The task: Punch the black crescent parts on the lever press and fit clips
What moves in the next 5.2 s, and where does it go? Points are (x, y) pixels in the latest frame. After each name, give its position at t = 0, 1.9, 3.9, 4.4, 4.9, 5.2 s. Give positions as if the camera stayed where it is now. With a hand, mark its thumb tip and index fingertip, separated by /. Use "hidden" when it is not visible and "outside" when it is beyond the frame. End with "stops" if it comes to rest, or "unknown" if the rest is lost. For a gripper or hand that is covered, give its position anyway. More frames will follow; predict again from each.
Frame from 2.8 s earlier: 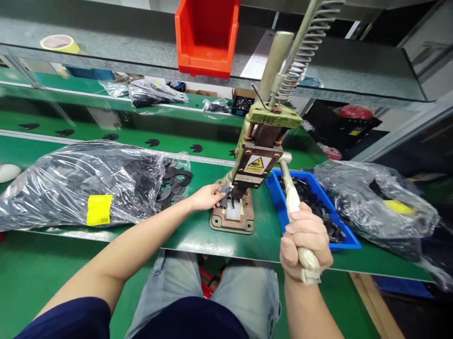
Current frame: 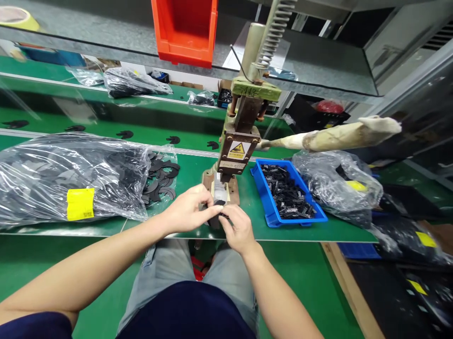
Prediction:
tape-wrapped press lever: (329, 138) (329, 138) (329, 138) (329, 138) (320, 135) (282, 180)
small black clip: hidden (285, 180) (217, 185) stops
left hand: (219, 207)/(209, 209) (206, 220)/(200, 226) (211, 187)/(213, 187) (215, 186)/(219, 186) (215, 187)/(221, 188) (215, 185)/(218, 182)
right hand: (222, 218)/(217, 213) (284, 178)/(287, 175) unknown

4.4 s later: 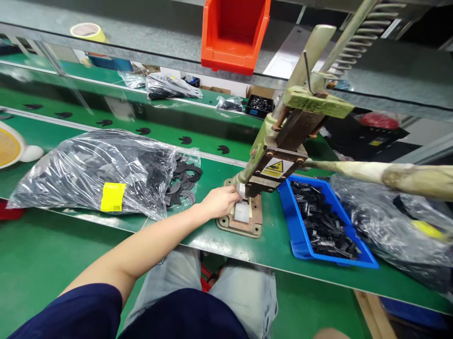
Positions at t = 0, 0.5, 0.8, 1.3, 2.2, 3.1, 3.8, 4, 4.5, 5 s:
tape-wrapped press lever: (386, 175) (428, 175) (336, 217) (315, 221) stops
black crescent part: hidden hidden hidden (199, 165) (242, 198) (245, 200) stops
black crescent part: hidden hidden hidden hidden hidden hidden (213, 183) (217, 194) (225, 193) (233, 198)
left hand: (237, 199)/(242, 200) (237, 201)/(243, 203) (237, 199)/(241, 196) (199, 169)/(204, 164) (243, 197)/(234, 198) (217, 189)/(216, 188) (209, 187)/(213, 179) (214, 193)/(217, 191) (227, 199)/(227, 195) (239, 197)/(229, 200)

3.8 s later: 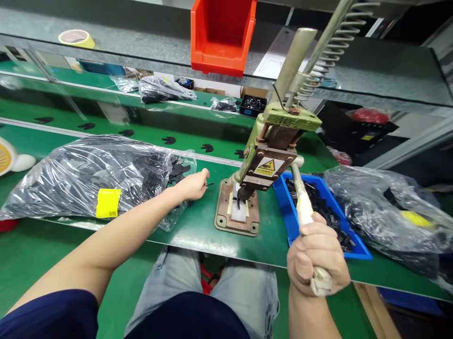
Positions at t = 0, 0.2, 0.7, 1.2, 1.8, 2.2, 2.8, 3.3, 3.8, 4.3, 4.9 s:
tape-wrapped press lever: (306, 217) (306, 216) (306, 216) (306, 217) (306, 218) (306, 215) (412, 158) (407, 174) stops
black crescent part: (239, 198) (239, 198) (239, 198) (239, 198) (239, 198) (239, 198) (237, 200) (231, 226) (228, 228) (233, 231) (231, 234)
black crescent part: (209, 185) (212, 195) (221, 194) (228, 198) (229, 198) (229, 200) (230, 199) (226, 216) (223, 222) (229, 230) (226, 234)
left hand: (205, 188)/(209, 180) (210, 194)/(212, 192) (223, 199)/(223, 195) (235, 197)/(225, 200) (234, 198)/(226, 198) (236, 199)/(227, 198) (237, 196)/(229, 199) (235, 219)/(222, 222) (230, 216)/(220, 216) (233, 218)/(221, 228) (233, 222)/(218, 228)
right hand: (297, 247)/(301, 259) (298, 247)/(301, 260) (296, 247)/(301, 260) (298, 250)/(301, 261) (300, 252)/(300, 261) (303, 250)/(302, 261) (412, 198)/outside (230, 224)/(232, 220) (236, 230)/(234, 226) (238, 234)/(236, 229) (236, 238)/(234, 233)

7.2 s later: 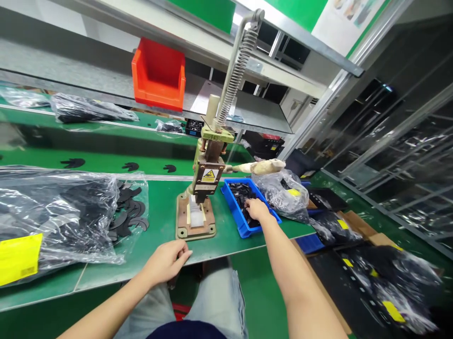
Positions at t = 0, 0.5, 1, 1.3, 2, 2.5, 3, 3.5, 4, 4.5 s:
tape-wrapped press lever: (256, 168) (256, 168) (256, 168) (256, 168) (260, 166) (238, 197) (233, 197) stops
small black clip: hidden (251, 198) (204, 241) (198, 244) (192, 206) (194, 207) hidden hidden hidden hidden
black crescent part: hidden hidden hidden hidden hidden hidden (142, 210) (151, 211) (171, 208) (187, 202)
left hand: (190, 251)/(184, 257) (189, 247)/(184, 254) (200, 248)/(201, 242) (196, 250)/(197, 246) (186, 207)/(189, 207) (189, 208)/(193, 209) (141, 213)/(148, 208) (145, 216)/(147, 214) (167, 213)/(170, 209) (189, 201)/(183, 205)
right hand: (242, 206)/(244, 202) (254, 199)/(250, 194) (212, 239)/(212, 236) (206, 243)/(206, 242) (256, 182)/(268, 162) (236, 211)/(242, 219) (231, 219)/(235, 225) stops

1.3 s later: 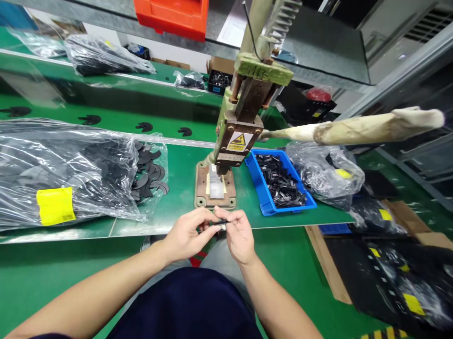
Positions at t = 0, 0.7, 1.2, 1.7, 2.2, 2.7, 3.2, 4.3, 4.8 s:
tape-wrapped press lever: (350, 130) (350, 129) (283, 178) (272, 176) stops
small black clip: (220, 222) (214, 178) (216, 179) hidden hidden hidden hidden hidden hidden
black crescent part: hidden hidden hidden (162, 178) (171, 179) (191, 179) (209, 175) (215, 177) (215, 177)
left hand: (217, 228)/(218, 224) (208, 179)/(211, 179) (211, 180)/(216, 181) (163, 179)/(169, 174) (166, 182)/(169, 180) (188, 182)/(191, 178) (211, 172)/(204, 176) (172, 169)/(167, 166) (172, 174)/(169, 167)
right hand: (229, 223)/(229, 220) (336, 160)/(371, 121) (278, 198)/(284, 208) (266, 204)/(269, 213) stops

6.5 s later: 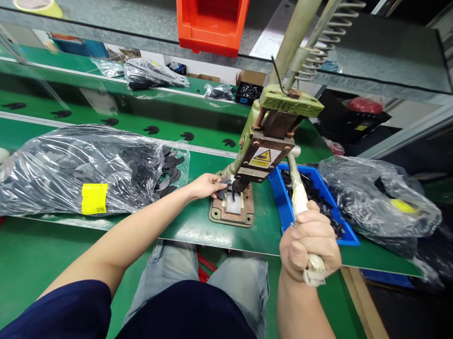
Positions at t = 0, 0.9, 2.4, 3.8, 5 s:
tape-wrapped press lever: (301, 205) (314, 206) (400, 161) stops
black crescent part: (234, 192) (234, 192) (231, 225) hidden hidden
black crescent part: (223, 190) (225, 192) (225, 228) hidden hidden
left hand: (232, 187)/(222, 189) (234, 188)/(222, 190) (231, 219)/(213, 227) (215, 225)/(209, 230) (215, 222)/(211, 222)
right hand: (296, 240)/(296, 248) (317, 236)/(321, 237) (234, 231)/(231, 226) (317, 175)/(322, 171) (318, 208)/(310, 201)

